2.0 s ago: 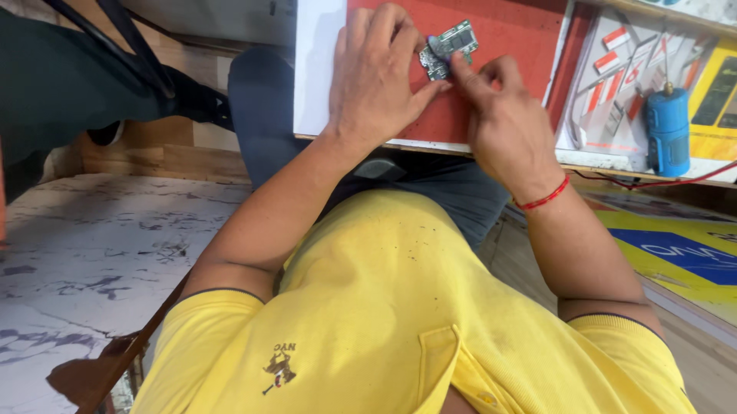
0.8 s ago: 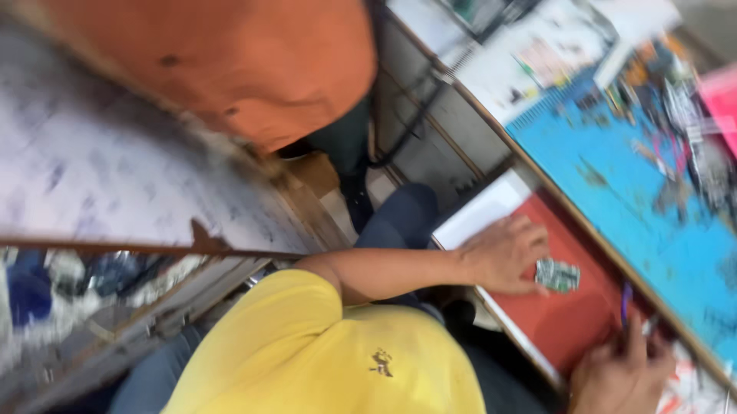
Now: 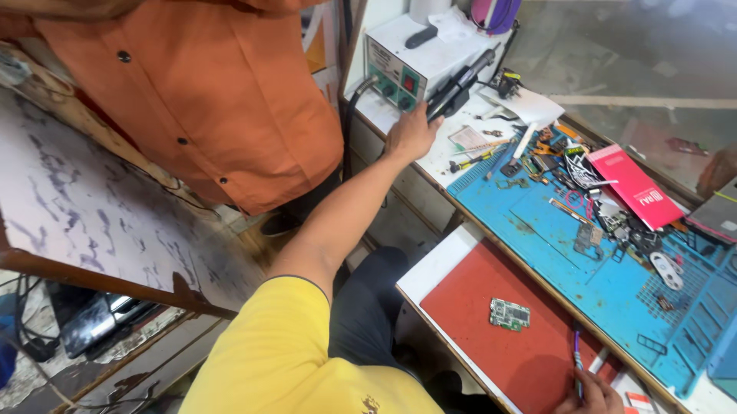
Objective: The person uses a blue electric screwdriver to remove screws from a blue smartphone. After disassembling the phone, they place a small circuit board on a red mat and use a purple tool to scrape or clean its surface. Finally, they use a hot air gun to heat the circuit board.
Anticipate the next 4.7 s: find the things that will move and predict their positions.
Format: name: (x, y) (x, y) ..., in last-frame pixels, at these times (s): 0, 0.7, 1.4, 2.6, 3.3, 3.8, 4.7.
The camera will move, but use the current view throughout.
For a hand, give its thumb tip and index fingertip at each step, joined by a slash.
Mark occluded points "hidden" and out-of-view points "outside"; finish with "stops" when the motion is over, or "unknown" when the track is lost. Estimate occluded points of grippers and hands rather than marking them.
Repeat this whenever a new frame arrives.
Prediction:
small green circuit board: (509, 314) (509, 314) (509, 314) (524, 291) stops
purple and teal toothbrush: (577, 362) (590, 356) (605, 350) stops
black hot air gun: (454, 91) (503, 298) (466, 235) (468, 227) (472, 235) stops
left hand: (444, 118)/(429, 107) (483, 299)/(495, 272) (490, 241)/(507, 248) (497, 230)/(503, 243) (502, 242)/(506, 251) (503, 239)/(508, 248) (504, 246)/(508, 252)
right hand: (574, 367)/(579, 363) (529, 335)/(577, 317) (507, 298)/(546, 285) (526, 306)/(559, 291) (535, 310)/(557, 289) (535, 311)/(555, 289) (529, 307)/(555, 285)

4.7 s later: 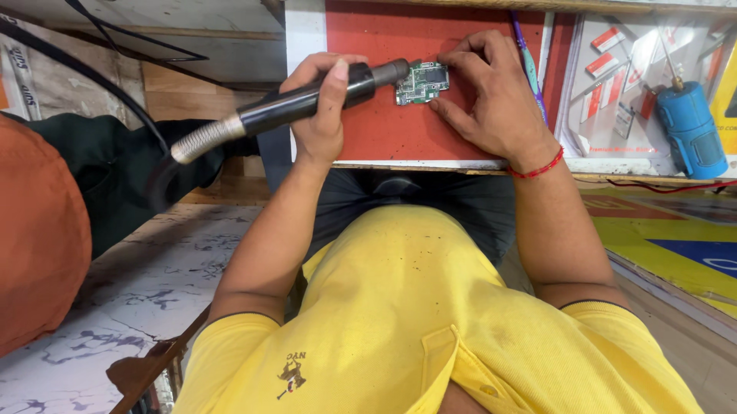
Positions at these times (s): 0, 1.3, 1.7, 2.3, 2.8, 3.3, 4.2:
black hot air gun: (302, 103) (304, 101) (305, 105) (320, 109) (306, 104) (303, 103) (311, 104)
left hand: (350, 76)/(363, 73) (354, 76)/(365, 69) (358, 77)/(369, 69) (361, 78)/(372, 71) (357, 77)/(367, 67) (355, 77)/(366, 67) (366, 79)/(370, 64)
right hand: (435, 105)/(439, 56) (443, 89)/(442, 56) (442, 88)/(439, 56) (439, 87)/(439, 55) (444, 86)/(444, 54) (446, 82)/(446, 51) (449, 81)/(446, 49)

